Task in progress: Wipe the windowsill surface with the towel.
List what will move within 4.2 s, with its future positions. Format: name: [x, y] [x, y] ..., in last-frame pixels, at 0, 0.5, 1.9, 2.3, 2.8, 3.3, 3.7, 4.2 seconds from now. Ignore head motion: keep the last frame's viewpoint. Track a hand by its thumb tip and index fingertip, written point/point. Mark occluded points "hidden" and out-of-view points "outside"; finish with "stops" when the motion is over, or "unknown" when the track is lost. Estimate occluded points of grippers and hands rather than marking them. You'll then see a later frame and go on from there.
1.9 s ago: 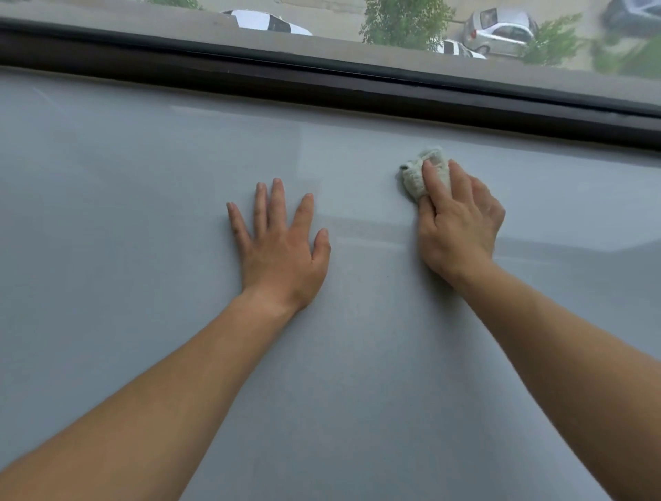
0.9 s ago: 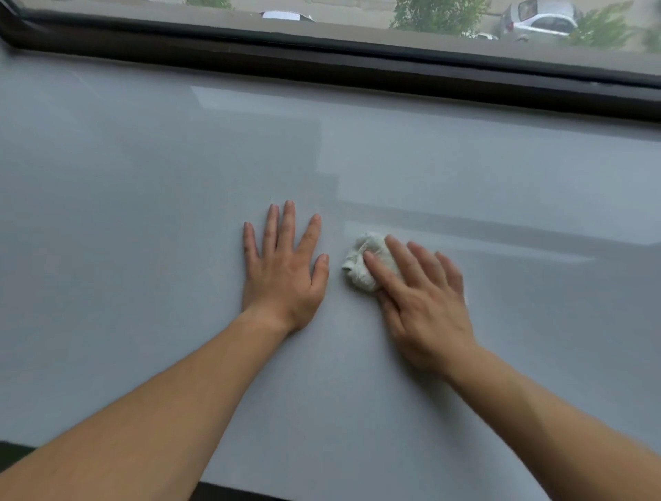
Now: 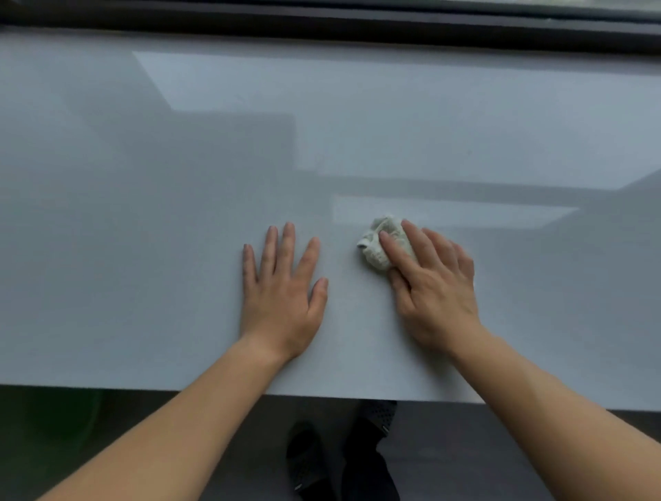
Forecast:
crumpled pale green towel: [385, 245] [401, 287] [430, 194] [430, 163] [447, 84] [403, 55] [495, 58] [461, 104]
left hand: [321, 280]/[310, 238] [319, 277]/[311, 235] [371, 217]/[353, 182] [379, 194]/[358, 173] [395, 128]/[375, 98] stops
right hand: [395, 273]/[386, 237] [399, 319]/[403, 277] [443, 220]/[429, 189] [442, 185]/[429, 155] [454, 101]/[450, 75] [406, 69]/[402, 48] [497, 71]/[499, 51] [468, 121]/[462, 97]

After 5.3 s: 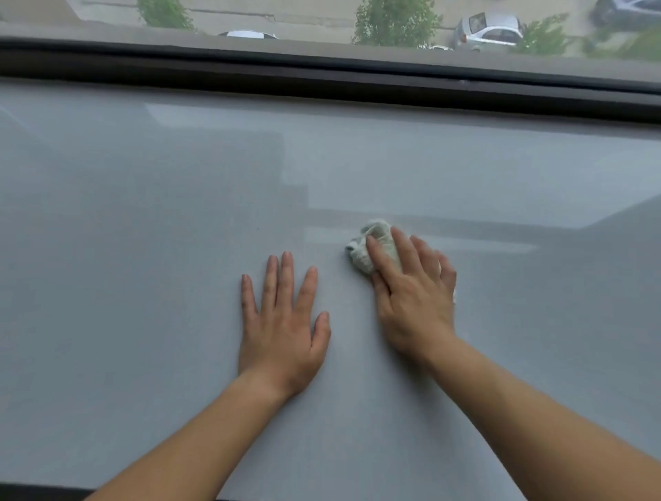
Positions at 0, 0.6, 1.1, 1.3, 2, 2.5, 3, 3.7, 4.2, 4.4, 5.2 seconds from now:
crumpled pale green towel: [373, 248] [400, 286] [397, 332] [364, 398] [412, 416] [437, 367] [455, 280] [435, 206] [453, 137] [407, 126] [506, 140]
left hand: [322, 316]/[309, 271] [321, 312]/[312, 266] [323, 325]/[315, 284] [325, 381]/[317, 327] [348, 372]/[337, 325] [380, 339]/[359, 291] [378, 337]/[358, 290] [392, 202]/[378, 167] [396, 195]/[380, 162] stops
right hand: [379, 275]/[373, 241] [408, 311]/[399, 277] [394, 360]/[397, 321] [379, 434]/[366, 388] [419, 453]/[415, 406] [455, 402]/[437, 359] [471, 306]/[455, 271] [449, 228]/[436, 197] [461, 155]/[453, 131] [414, 144]/[407, 119] [509, 158]/[506, 133]

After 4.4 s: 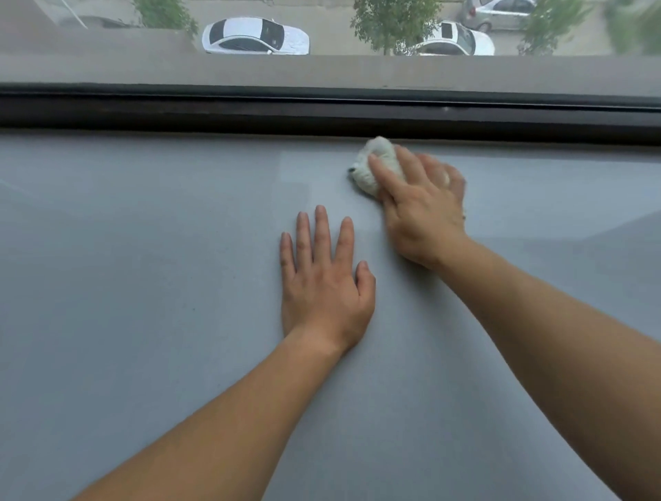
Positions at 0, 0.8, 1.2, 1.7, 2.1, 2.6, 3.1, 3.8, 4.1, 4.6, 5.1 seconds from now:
crumpled pale green towel: [375, 167] [499, 182] [492, 228] [508, 273] [519, 326] [494, 417] outside outside outside [655, 482] [581, 436]
left hand: [359, 261]/[340, 217] [360, 263]/[342, 217] [360, 266]/[344, 222] [417, 415]/[389, 356] [418, 431]/[388, 365] [418, 430]/[391, 366] outside/[380, 459] outside/[379, 463] outside/[378, 463] [479, 457]/[454, 395] [490, 466]/[464, 398]
right hand: [384, 190]/[375, 158] [502, 205]/[499, 171] [505, 254]/[493, 217] [512, 304]/[506, 262] [523, 361]/[517, 316] [508, 465]/[493, 407] outside outside outside outside/[652, 463] [590, 478]/[577, 421]

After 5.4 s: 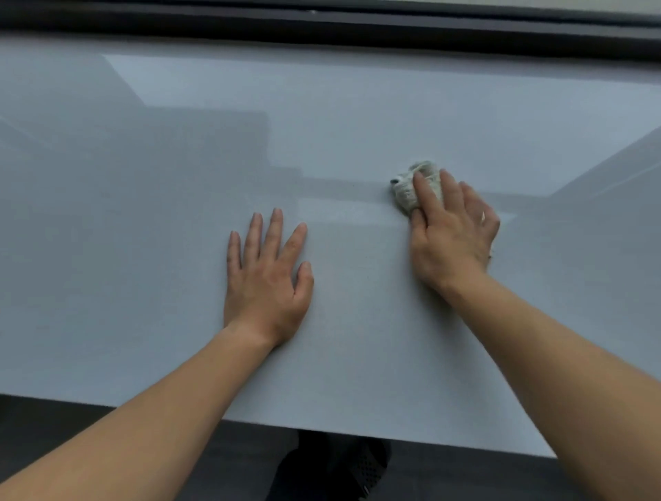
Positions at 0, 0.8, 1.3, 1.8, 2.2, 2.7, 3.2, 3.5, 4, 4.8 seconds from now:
crumpled pale green towel: [417, 188] [421, 114] [418, 74] [354, 61] [465, 64] [448, 96] [412, 151] [442, 135] [414, 180] [424, 237]
left hand: [303, 263]/[297, 224] [328, 144]/[318, 117] [334, 142]/[319, 109] [336, 144]/[321, 111] [339, 147]/[324, 114] [337, 150]/[326, 120] [359, 211]/[336, 173] [359, 209]/[337, 172] [361, 206]/[338, 170] [357, 228]/[343, 190]
right hand: [416, 215]/[419, 180] [423, 136]/[423, 107] [413, 97]/[418, 71] [357, 79]/[354, 55] [467, 77]/[469, 54] [444, 116]/[449, 89] [419, 175]/[413, 145] [442, 160]/[442, 129] [421, 205]/[415, 173] [426, 265]/[425, 228]

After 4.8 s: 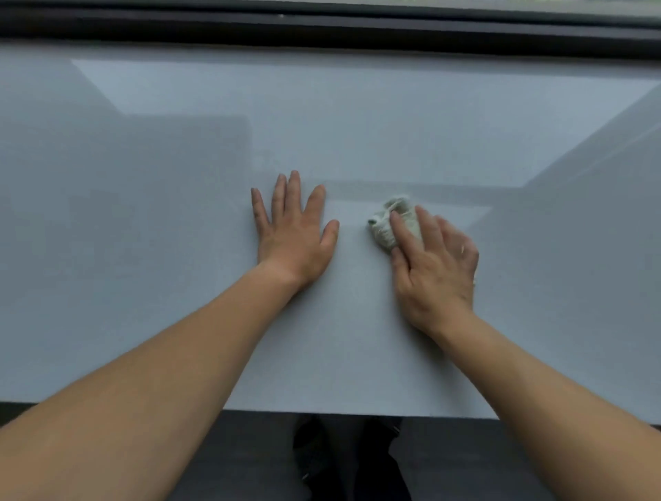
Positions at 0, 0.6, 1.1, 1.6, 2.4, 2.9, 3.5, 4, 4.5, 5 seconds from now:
crumpled pale green towel: [396, 224] [390, 293] [417, 321] [489, 284] [481, 182] [445, 158] [483, 94] [433, 66] [525, 71] [491, 122]
left hand: [332, 219]/[318, 184] [325, 288]/[314, 245] [329, 289]/[313, 248] [397, 257]/[380, 219] [397, 253]/[378, 213] [410, 178]/[396, 145] [422, 138]/[409, 108] [419, 141]/[408, 112] [419, 143]/[406, 114] [425, 140]/[413, 120]
right hand: [398, 250]/[396, 216] [404, 324]/[394, 285] [426, 358]/[422, 314] [489, 315]/[492, 275] [479, 208]/[479, 175] [455, 178]/[447, 148] [490, 108]/[485, 84] [435, 82]/[431, 61] [524, 86]/[527, 64] [500, 143]/[494, 116]

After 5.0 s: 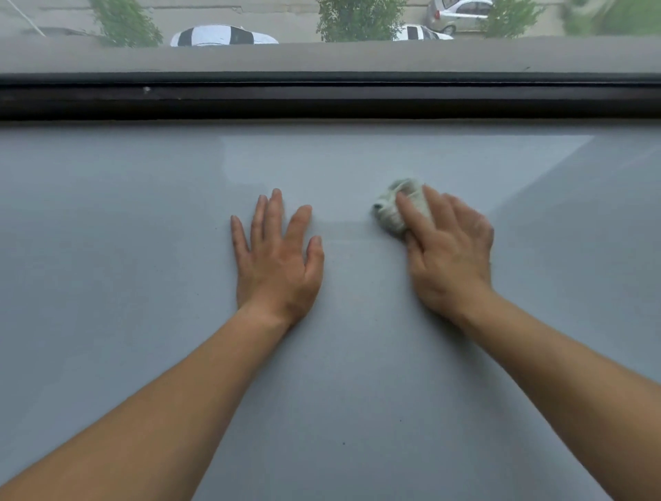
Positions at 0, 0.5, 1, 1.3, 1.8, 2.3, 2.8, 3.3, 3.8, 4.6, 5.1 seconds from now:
crumpled pale green towel: [400, 207] [414, 247] [457, 240] [419, 327] [445, 356] [460, 434] outside [506, 466] [506, 322] [487, 212] [492, 137]
left hand: [314, 239]/[306, 207] [363, 324]/[344, 286] [358, 341]/[338, 291] [355, 342]/[336, 289] [356, 371]/[340, 314] [355, 452]/[341, 384] [356, 453]/[342, 385] [428, 368]/[406, 316] [432, 372]/[405, 317] [428, 264]/[406, 222] [443, 243]/[430, 198]
right hand: [411, 232]/[404, 198] [435, 272]/[416, 237] [466, 268]/[454, 232] [444, 362]/[421, 318] [459, 393]/[444, 345] [467, 479]/[463, 420] outside/[471, 499] outside/[506, 456] [528, 353]/[506, 311] [504, 236]/[486, 200] [497, 158]/[490, 127]

